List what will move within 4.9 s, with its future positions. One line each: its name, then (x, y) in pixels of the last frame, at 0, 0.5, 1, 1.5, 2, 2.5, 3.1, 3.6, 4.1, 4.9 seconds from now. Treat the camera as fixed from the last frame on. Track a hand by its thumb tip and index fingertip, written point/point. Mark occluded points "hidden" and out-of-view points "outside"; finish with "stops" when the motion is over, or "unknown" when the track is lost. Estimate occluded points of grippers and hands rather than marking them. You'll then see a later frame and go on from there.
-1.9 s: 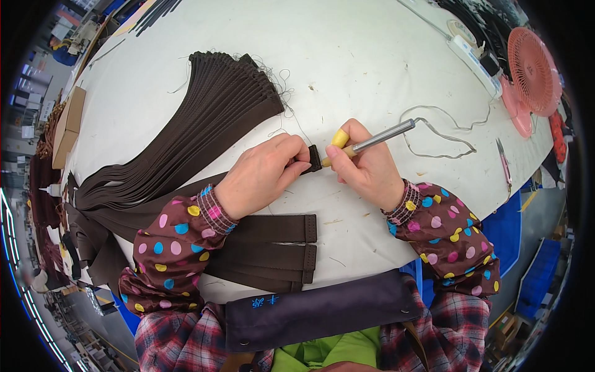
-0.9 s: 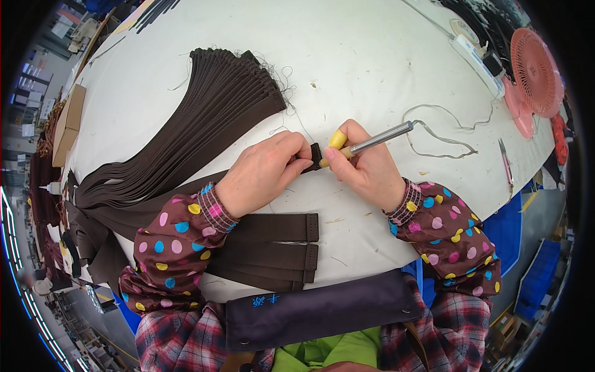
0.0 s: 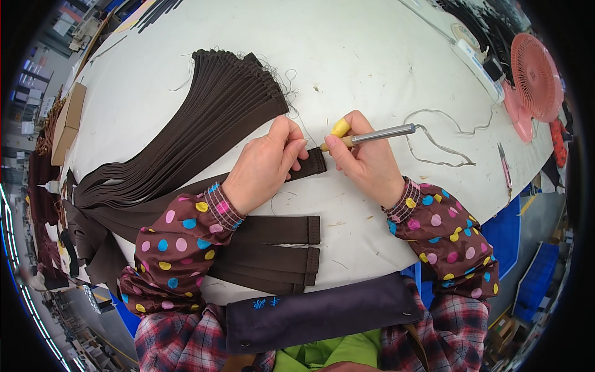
silver corded heat pen: (367, 138) (366, 133) (376, 130) (334, 148) (340, 149) (354, 148) (375, 134) (350, 147) (349, 150) (346, 153)
right hand: (326, 139)/(340, 140) (325, 136)/(340, 134) (339, 125)/(342, 126) (310, 155)/(320, 132) (323, 149)/(328, 131) (322, 147)/(328, 132) (350, 121)/(359, 110) (328, 145)/(332, 129) (328, 146)/(333, 128) (324, 154)/(334, 136)

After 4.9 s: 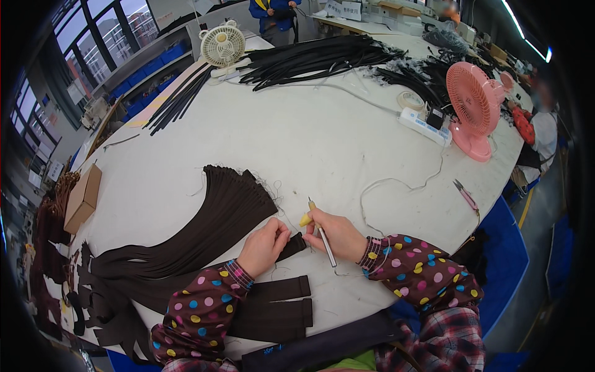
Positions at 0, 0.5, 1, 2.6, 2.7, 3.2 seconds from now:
silver corded heat pen: (323, 234) (323, 235) (335, 225) (333, 211) (335, 211) (323, 241)
right hand: (306, 238)/(311, 224) (308, 238)/(311, 224) (312, 217)/(307, 209) (301, 227)/(313, 222) (302, 226)/(312, 221) (304, 239)/(307, 224)

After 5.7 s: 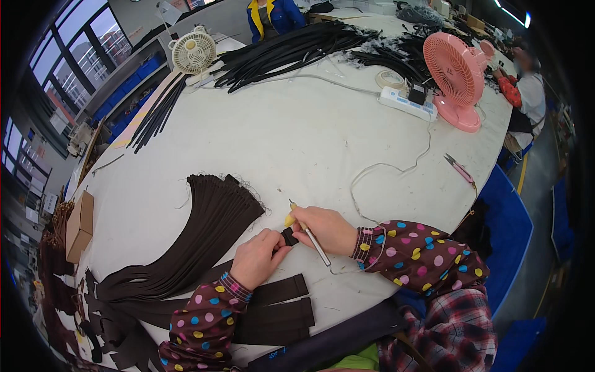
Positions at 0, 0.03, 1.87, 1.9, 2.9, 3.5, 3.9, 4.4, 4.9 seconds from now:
dark brown fabric strap: (288, 238) (288, 238) (271, 246) stops
left hand: (289, 250)/(279, 246) (289, 250)/(279, 246) (339, 336)/(361, 336) (339, 339)/(362, 340) (334, 359)/(348, 341) (317, 354)/(333, 346) (323, 351)/(341, 364) (336, 354)/(355, 351) (329, 359)/(347, 343)

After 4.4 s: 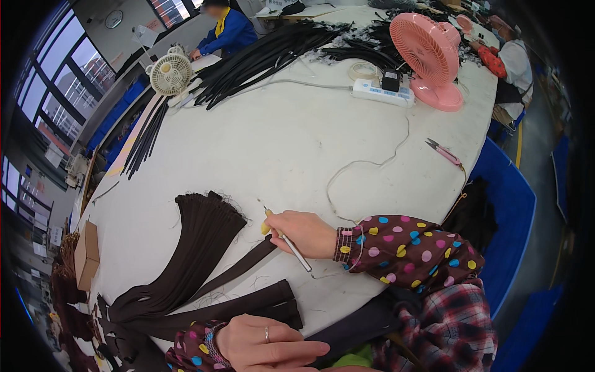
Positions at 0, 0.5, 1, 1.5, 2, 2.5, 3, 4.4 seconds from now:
silver corded heat pen: (289, 242) (294, 237) (298, 235) (299, 237) (306, 214) (308, 210) (306, 214) (307, 218)
dark brown fabric strap: (253, 257) (254, 258) (253, 257) (256, 260) (255, 251) (274, 247) stops
left hand: (307, 359)/(320, 358) (302, 364)/(315, 349) (312, 349)/(319, 344) (312, 361)/(309, 359) (246, 261)/(245, 253) (276, 258)/(272, 250) (271, 251)/(264, 249) (275, 247)/(269, 244)
right hand: (275, 239)/(271, 228) (279, 238)/(277, 226) (283, 235)/(281, 224) (284, 237)/(282, 227) (277, 223)/(271, 220) (280, 237)/(290, 228) (280, 242)/(288, 231) (282, 242)/(292, 231)

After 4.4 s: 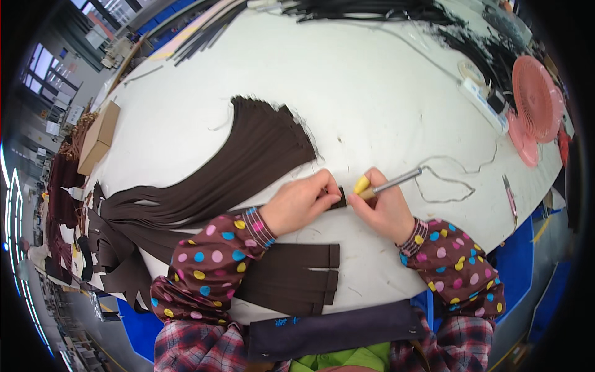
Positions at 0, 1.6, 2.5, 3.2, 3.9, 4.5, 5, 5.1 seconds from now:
silver corded heat pen: (386, 185) (396, 173) hidden (395, 172) (393, 173) (390, 168) stops
dark brown fabric strap: (338, 200) (313, 211) stops
left hand: (336, 199)/(330, 192) (280, 51)/(292, 25) (288, 107)/(302, 79) (302, 121)/(318, 86) unknown
right hand: (348, 198)/(363, 190) (357, 178)/(370, 176) unknown

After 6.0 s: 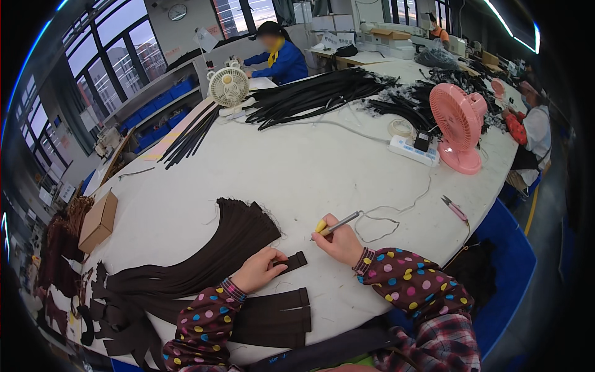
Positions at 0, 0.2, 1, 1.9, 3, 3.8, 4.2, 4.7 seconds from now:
silver corded heat pen: (337, 224) (338, 226) (340, 225) (334, 233) (339, 235) (340, 240) stops
left hand: (285, 268)/(284, 259) (288, 270)/(286, 262) (291, 268)/(287, 257) (301, 271)/(302, 259) (298, 266)/(302, 256) (300, 265)/(300, 259) (302, 263)/(300, 260) (303, 259)/(300, 257)
right hand: (313, 235)/(323, 230) (313, 237)/(323, 232) (314, 238)/(322, 237) (311, 249)/(320, 247) (313, 251)/(322, 248) (313, 256)/(321, 249) stops

